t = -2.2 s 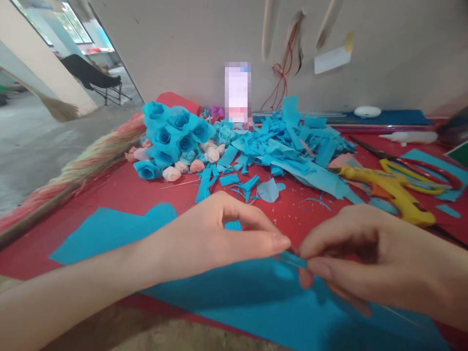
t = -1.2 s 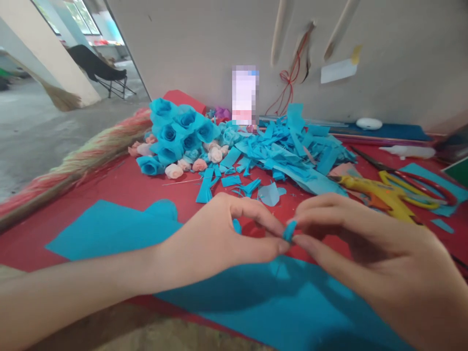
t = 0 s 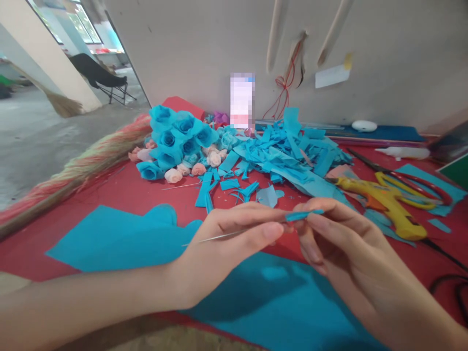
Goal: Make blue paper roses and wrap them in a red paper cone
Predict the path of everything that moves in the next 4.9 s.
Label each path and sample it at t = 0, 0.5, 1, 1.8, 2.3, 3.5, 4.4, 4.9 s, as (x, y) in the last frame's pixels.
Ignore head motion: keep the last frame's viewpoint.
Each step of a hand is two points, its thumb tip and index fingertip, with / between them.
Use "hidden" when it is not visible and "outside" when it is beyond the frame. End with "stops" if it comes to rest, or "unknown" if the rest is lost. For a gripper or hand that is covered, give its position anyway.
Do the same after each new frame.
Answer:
wire stem with rolled blue paper tip: (296, 216) (295, 217) (294, 220) (276, 220) (270, 226) (270, 229) (274, 221) (287, 220)
left hand: (280, 230)/(295, 224) (270, 221)/(288, 216) (272, 220)/(289, 222) (263, 216)/(275, 225) (260, 222)/(270, 231) (257, 225)/(270, 236) (258, 216)/(272, 229) (270, 217)/(281, 226)
right hand: (310, 215)/(309, 217) (305, 215)/(304, 218) (299, 225)/(299, 220) (283, 220)/(282, 220) (279, 223)/(277, 222) (279, 228)/(280, 228) (369, 225)/(333, 223) unknown

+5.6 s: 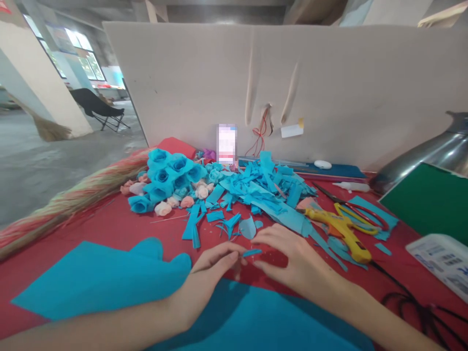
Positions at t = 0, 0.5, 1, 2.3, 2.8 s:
wire stem with rolled blue paper tip: (249, 253) (250, 258) (250, 259) (249, 264) (249, 266)
left hand: (238, 252)/(246, 261) (239, 255)/(246, 263) (240, 255)/(249, 269) (242, 260)/(246, 277) (245, 266)/(251, 278)
right hand: (256, 258)/(249, 245) (257, 258)/(252, 261) (257, 260)/(253, 264) (256, 266)/(256, 278) (255, 266)/(257, 279)

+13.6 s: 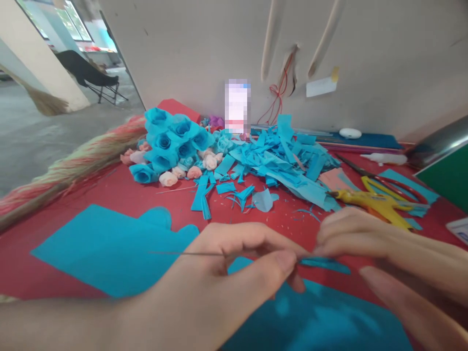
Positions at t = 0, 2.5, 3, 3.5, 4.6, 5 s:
wire stem with rolled blue paper tip: (314, 262) (297, 269) (290, 266) (309, 266) (296, 254) (303, 250)
left hand: (287, 255)/(300, 285) (293, 253)/(302, 309) (287, 247)/(295, 307) (290, 252)/(295, 306) (287, 244)/(281, 291) (288, 237)/(282, 285)

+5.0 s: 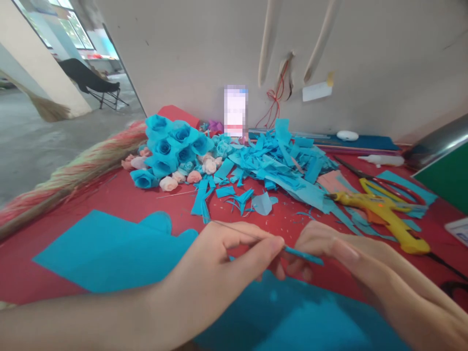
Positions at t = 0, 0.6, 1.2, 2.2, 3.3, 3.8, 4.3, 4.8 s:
wire stem with rolled blue paper tip: (297, 253) (290, 226) (295, 234) (305, 251) (300, 243) (302, 248) (298, 241) (297, 246)
left hand: (283, 242)/(277, 288) (268, 223)/(279, 249) (266, 243)/(288, 237) (281, 258)/(299, 251) (278, 254)/(295, 251) (278, 257)/(299, 252) (275, 247)/(291, 258) (277, 247)/(293, 262)
right hand: (318, 245)/(299, 256) (345, 236)/(341, 246) (299, 242)/(283, 246) (316, 256)/(315, 257) (303, 249)/(300, 258) (301, 252)/(308, 270) (322, 226)/(304, 238) (340, 210)/(319, 228)

